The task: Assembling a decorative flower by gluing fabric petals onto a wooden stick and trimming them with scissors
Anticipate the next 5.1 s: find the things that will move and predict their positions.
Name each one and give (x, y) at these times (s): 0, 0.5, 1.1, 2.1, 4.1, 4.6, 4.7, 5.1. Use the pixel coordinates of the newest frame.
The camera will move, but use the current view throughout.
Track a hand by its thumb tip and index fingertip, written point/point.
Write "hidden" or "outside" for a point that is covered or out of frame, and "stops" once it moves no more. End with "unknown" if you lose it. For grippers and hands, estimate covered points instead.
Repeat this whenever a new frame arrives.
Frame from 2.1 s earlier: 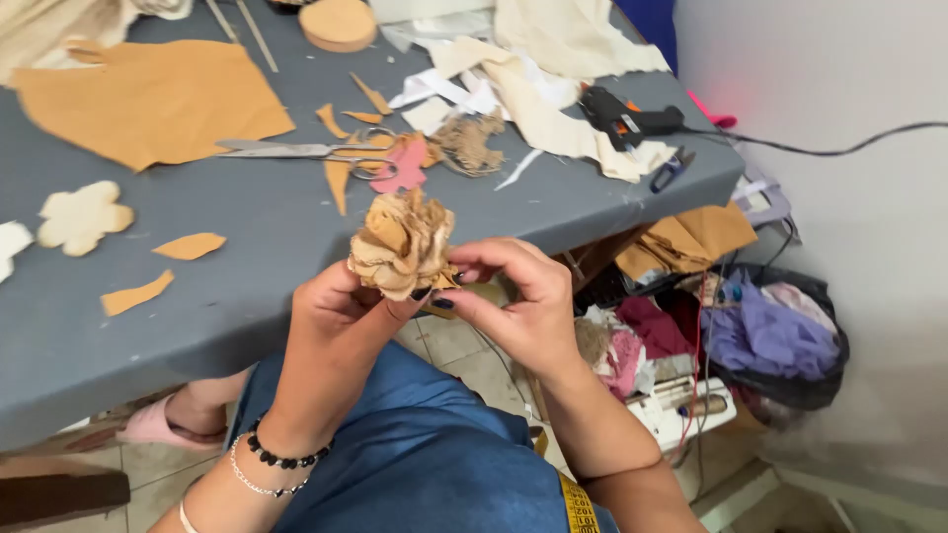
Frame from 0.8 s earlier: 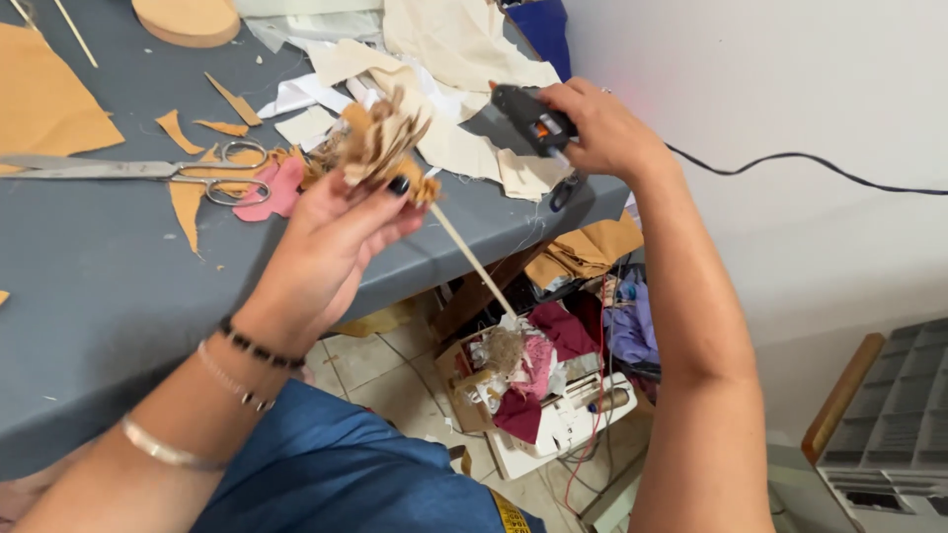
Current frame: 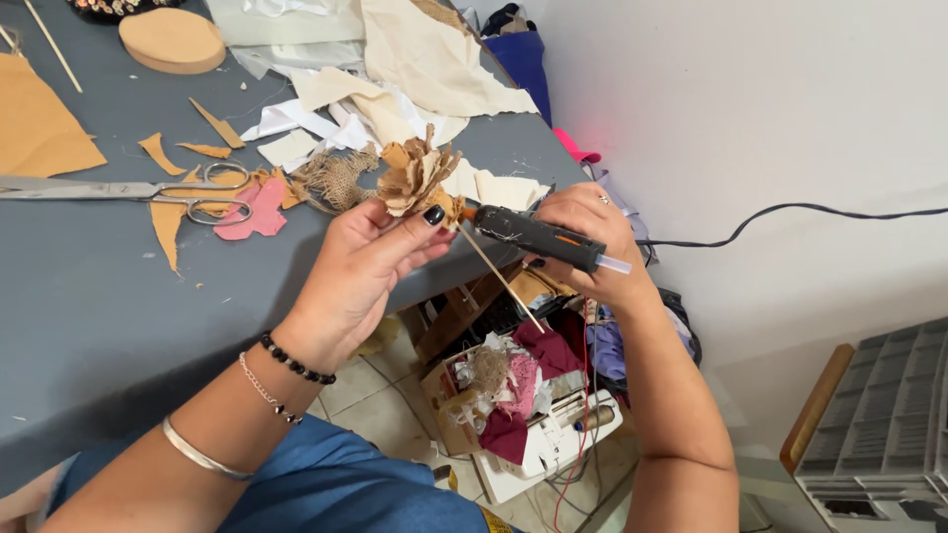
tan fabric flower on a wooden stick: (419, 181) (421, 188) (418, 197) (364, 171) outside outside outside outside
left hand: (433, 223)/(433, 211) (431, 229)/(438, 209) (428, 235)/(427, 221) (388, 207)/(388, 195) outside outside outside outside
right hand: (536, 249)/(532, 228) (533, 274)/(532, 241) (526, 269)/(537, 237) (518, 259)/(526, 221) unknown

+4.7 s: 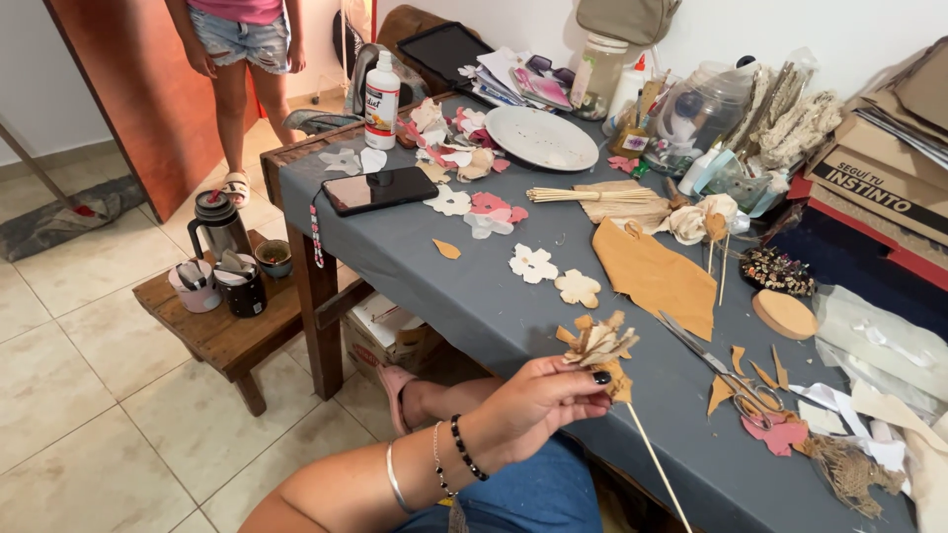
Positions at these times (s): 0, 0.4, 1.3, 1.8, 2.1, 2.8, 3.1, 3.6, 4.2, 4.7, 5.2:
tan fabric flower on a wooden stick: (600, 346) (539, 338) (522, 397) (551, 421) (545, 412) (543, 382) (534, 383) (541, 397) (553, 402) (559, 385) (555, 383)
silver metal scissors: (717, 366) (717, 366) (717, 366) (717, 366) (695, 350) (742, 336) (876, 349) outside (578, 446) (579, 440) (580, 450)
left hand: (602, 382)/(611, 378) (542, 372)/(550, 367) (527, 435)/(540, 408) (546, 456)/(556, 445) (545, 457)/(552, 437) (542, 424)/(536, 412) (540, 418)/(549, 403) (551, 426)/(549, 412) (563, 434)/(559, 417) (569, 416)/(571, 409) (569, 413)/(569, 400)

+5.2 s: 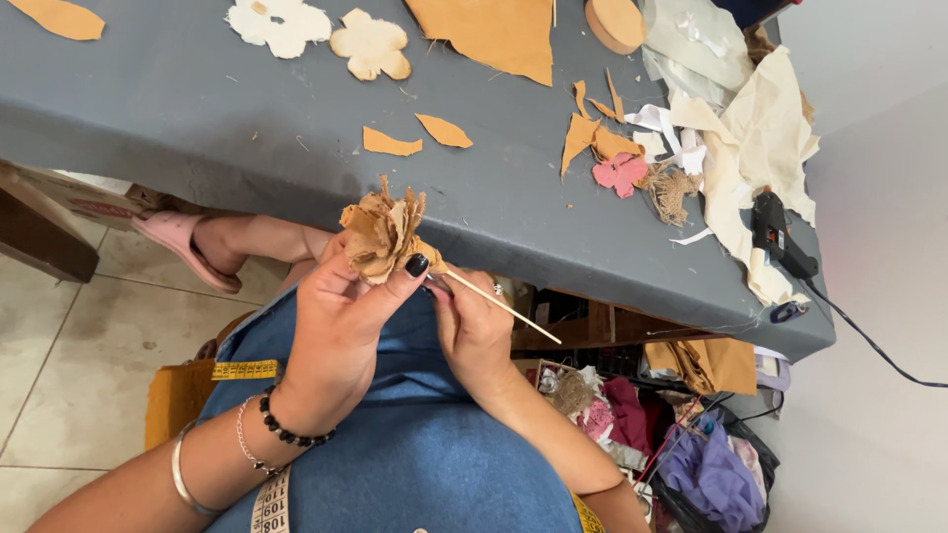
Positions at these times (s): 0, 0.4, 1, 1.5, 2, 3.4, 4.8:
tan fabric flower on a wooden stick: (385, 237) (372, 227) (419, 224) (472, 204) (424, 208) (426, 224) (448, 189)
silver metal scissors: (437, 287) (488, 274) (512, 318) (509, 312) (509, 273) (466, 360) (585, 182)
left hand: (417, 271)/(411, 252) (399, 266)/(397, 249) (443, 276)/(434, 247) (460, 256)/(461, 255) (447, 255)/(447, 228) (436, 245)/(431, 230) (387, 234)/(396, 198)
right hand: (436, 287)/(433, 266) (488, 283)/(471, 265) (474, 309)/(485, 278) (470, 291)/(461, 286) (527, 286)/(515, 282) (468, 313)/(478, 301) (431, 289)/(399, 300)

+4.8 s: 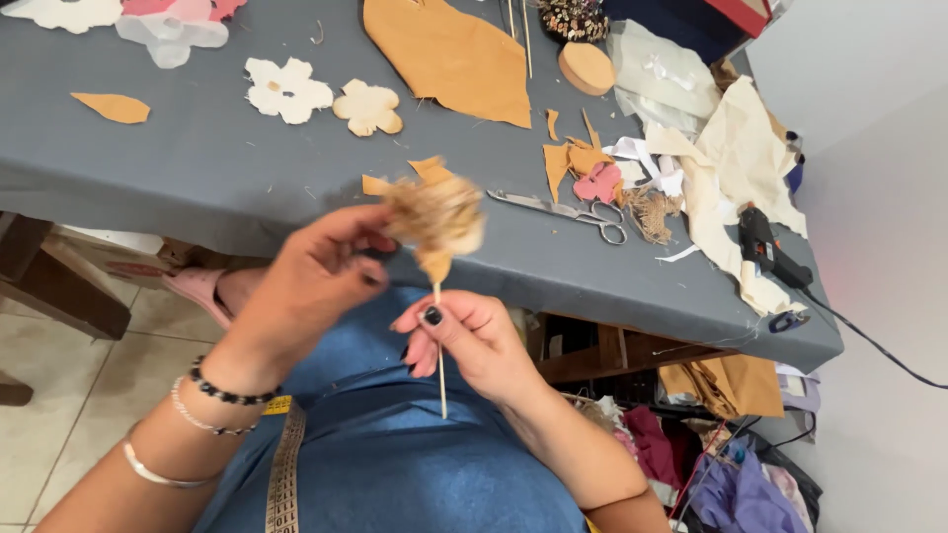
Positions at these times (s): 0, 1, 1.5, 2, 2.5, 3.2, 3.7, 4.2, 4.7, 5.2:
tan fabric flower on a wooden stick: (437, 222) (431, 224) (454, 223) (456, 235) (434, 238) (442, 271) (431, 274) (425, 276) stops
left hand: (382, 262)/(390, 232) (436, 291)/(431, 279) (444, 275)/(438, 268) (383, 278)/(373, 233) (415, 299)/(413, 302) (284, 261)/(229, 320) (299, 285)/(328, 270) (294, 292)/(312, 308) (344, 329)/(304, 348) (291, 307)/(332, 258)
right hand: (426, 311)/(399, 324) (442, 302)/(440, 295) (443, 307)/(443, 304) (443, 310)/(441, 305) (438, 316)/(434, 314) (429, 330)/(424, 332) (427, 330)/(421, 320) (425, 334)/(417, 321) (423, 337)/(415, 322) (425, 338)/(414, 313)

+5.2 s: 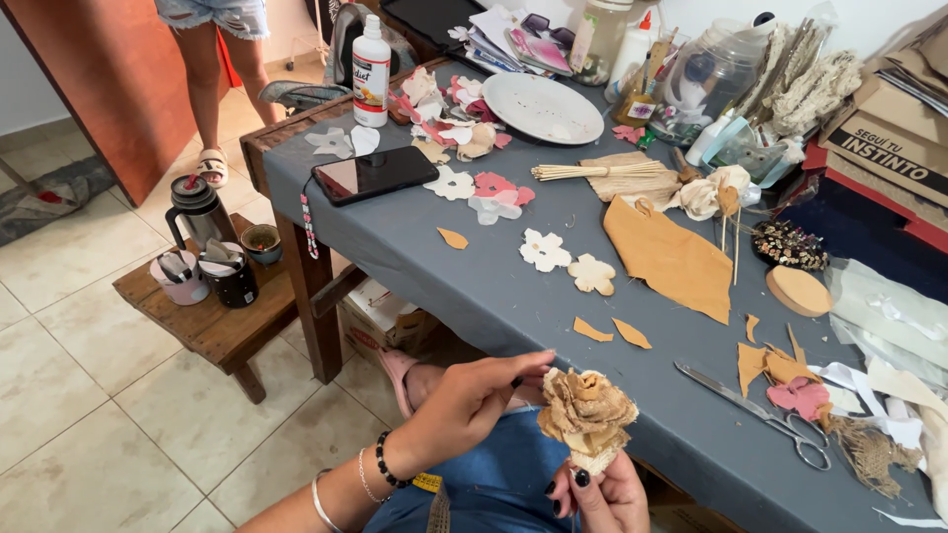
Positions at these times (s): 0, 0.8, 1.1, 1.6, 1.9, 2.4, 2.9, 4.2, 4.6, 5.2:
tan fabric flower on a wooden stick: (588, 416) (590, 415) (596, 387) (590, 378) (600, 380) (603, 381) (617, 385) (614, 380) (605, 377) (640, 382)
left hand: (505, 385)/(547, 361) (509, 394)/(549, 373) (540, 414)/(557, 381) (579, 424)/(584, 412) (582, 417)/(584, 415) (604, 430)/(602, 423) (590, 454)/(615, 375) (603, 442)/(594, 398) (609, 425)/(592, 407) (574, 487)/(594, 400)
right hand: (579, 469)/(574, 445) (579, 467)/(573, 451) (581, 454)/(575, 452) (581, 449)/(578, 444) (576, 454)/(576, 449) (581, 455)/(579, 450) (588, 456)/(586, 453) (589, 452)/(594, 450) (578, 455)/(586, 455) (607, 445)/(606, 445)

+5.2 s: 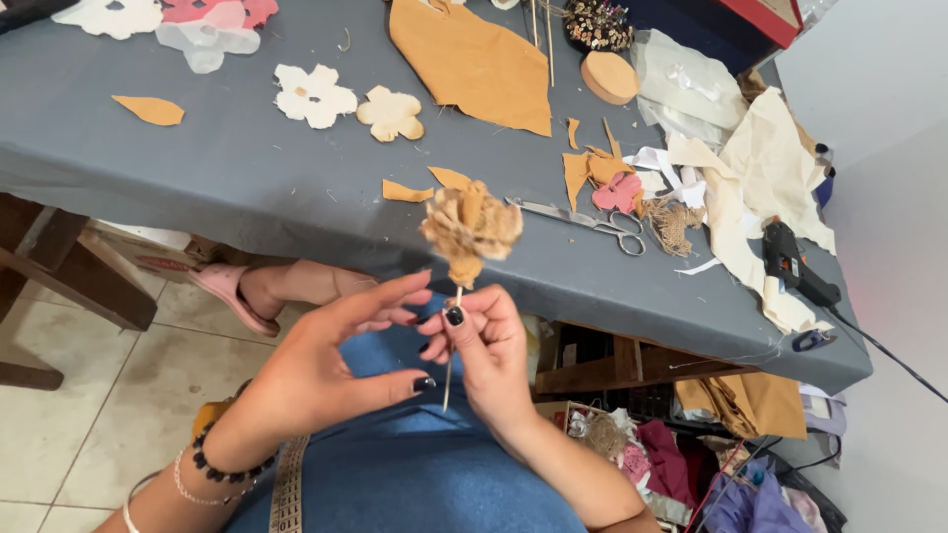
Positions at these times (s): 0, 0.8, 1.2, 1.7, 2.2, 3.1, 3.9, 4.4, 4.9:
tan fabric flower on a wooden stick: (470, 232) (440, 245) (425, 259) (426, 266) (447, 245) (548, 221) (509, 262) (492, 258) (446, 274)
left hand: (420, 378)/(420, 277) (433, 325)/(444, 304) (426, 315)/(429, 310) (420, 316)/(426, 312) (390, 296)/(404, 275) (351, 348)/(302, 231) (385, 455)/(389, 268) (400, 361)/(407, 288) (414, 333)/(413, 350)
right hand: (450, 312)/(450, 310) (442, 324)/(436, 322) (435, 334)/(431, 330) (424, 335)/(422, 329) (432, 324)/(428, 321) (507, 303)/(510, 296) (425, 392)/(456, 286) (467, 325)/(447, 324) (432, 345)/(417, 356)

